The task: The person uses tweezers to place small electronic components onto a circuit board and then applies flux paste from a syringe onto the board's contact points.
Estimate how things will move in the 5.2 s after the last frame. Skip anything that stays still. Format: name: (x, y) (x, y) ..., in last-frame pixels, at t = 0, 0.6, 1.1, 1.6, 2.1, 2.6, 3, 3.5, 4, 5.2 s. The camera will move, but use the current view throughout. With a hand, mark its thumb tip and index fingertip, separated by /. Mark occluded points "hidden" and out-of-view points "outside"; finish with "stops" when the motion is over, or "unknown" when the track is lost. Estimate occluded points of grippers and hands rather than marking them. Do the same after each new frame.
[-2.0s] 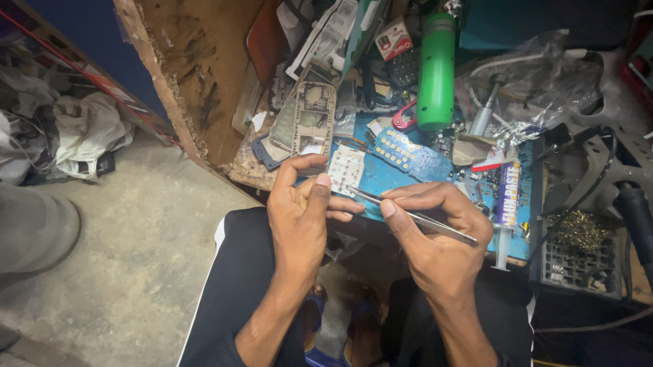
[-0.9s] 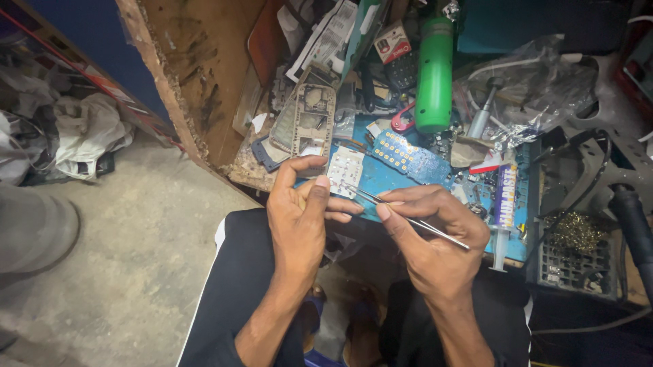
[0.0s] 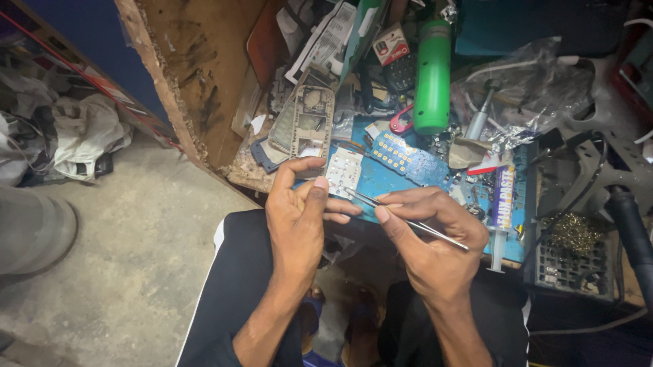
small white keypad board: (343, 176) (343, 176) (343, 176) (325, 178) (329, 179) (330, 180) (334, 181) (342, 188) stops
metal tweezers: (407, 218) (403, 216) (428, 217) (419, 224) (413, 225) (417, 224) (421, 226) (408, 228) stops
left hand: (323, 176)/(323, 162) (323, 176)/(322, 162) (323, 176)/(322, 161) (305, 180)/(306, 161) (308, 180)/(307, 163) (308, 179)/(308, 163) (313, 179)/(312, 161) (319, 180)/(318, 162) (324, 183)/(323, 164) (324, 184)/(322, 163)
right hand: (382, 214)/(394, 213) (378, 210)/(391, 209) (406, 207)/(421, 208) (394, 215)/(404, 215) (390, 219)/(398, 216) (395, 214)/(405, 214) (397, 219)/(411, 219) (386, 225)/(401, 223) (379, 224)/(393, 221) (381, 224)/(395, 222)

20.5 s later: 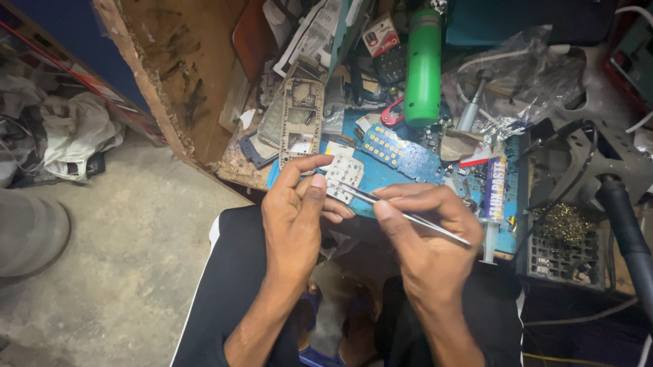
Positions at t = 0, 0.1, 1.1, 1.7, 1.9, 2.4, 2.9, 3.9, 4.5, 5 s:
small white keypad board: (344, 178) (344, 179) (358, 198) (367, 205) stops
metal tweezers: (405, 214) (416, 214) (428, 209) (416, 208) stops
left hand: (320, 174)/(331, 161) (320, 174)/(331, 160) (333, 202)/(341, 179) (342, 208)/(353, 183) (345, 210)/(355, 183) (346, 218)/(357, 181) (349, 218)/(358, 180) (349, 219)/(356, 179) (348, 218)/(357, 178) (341, 213)/(358, 177)
right hand: (383, 206)/(398, 206) (392, 204)/(407, 204) (431, 193)/(407, 186) (388, 202)/(397, 192) (387, 203)/(396, 194) (382, 205)/(392, 194) (384, 205)/(391, 196) stops

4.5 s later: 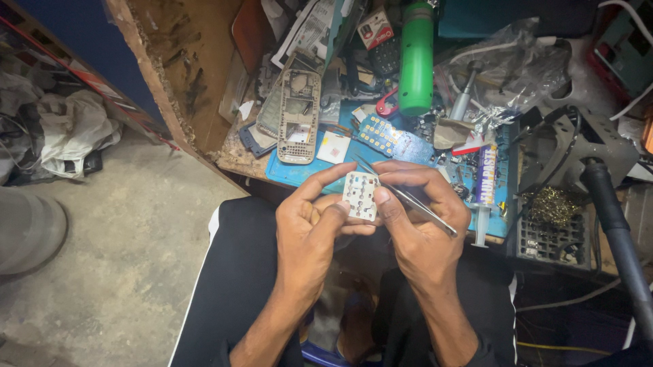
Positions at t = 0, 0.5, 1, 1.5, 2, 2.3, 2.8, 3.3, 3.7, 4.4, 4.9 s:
small white keypad board: (360, 196) (362, 196) (353, 189) (319, 172) (314, 175) (319, 178) (331, 187) (385, 223) (359, 201) (325, 180) (322, 179)
metal tweezers: (407, 195) (408, 194) (417, 193) (415, 195) (412, 193) (410, 193) (415, 194) (449, 197) (449, 195) (427, 196) (399, 200)
left hand: (343, 204)/(352, 165) (337, 199)/(353, 164) (329, 186)/(342, 158) (295, 172)/(299, 154) (289, 173)/(294, 157) (297, 174)/(300, 159) (310, 180)/(312, 165) (369, 209)/(376, 192) (341, 192)/(349, 175) (305, 179)/(311, 157) (302, 177)/(308, 157)
right hand: (379, 190)/(385, 182) (383, 190)/(386, 181) (412, 180)/(398, 169) (393, 182)/(395, 174) (390, 185)/(393, 175) (392, 184)/(397, 176) (398, 185)/(401, 180) (430, 181)/(438, 174) (432, 181)/(438, 173) (406, 191)/(413, 184) (395, 206)/(400, 192)

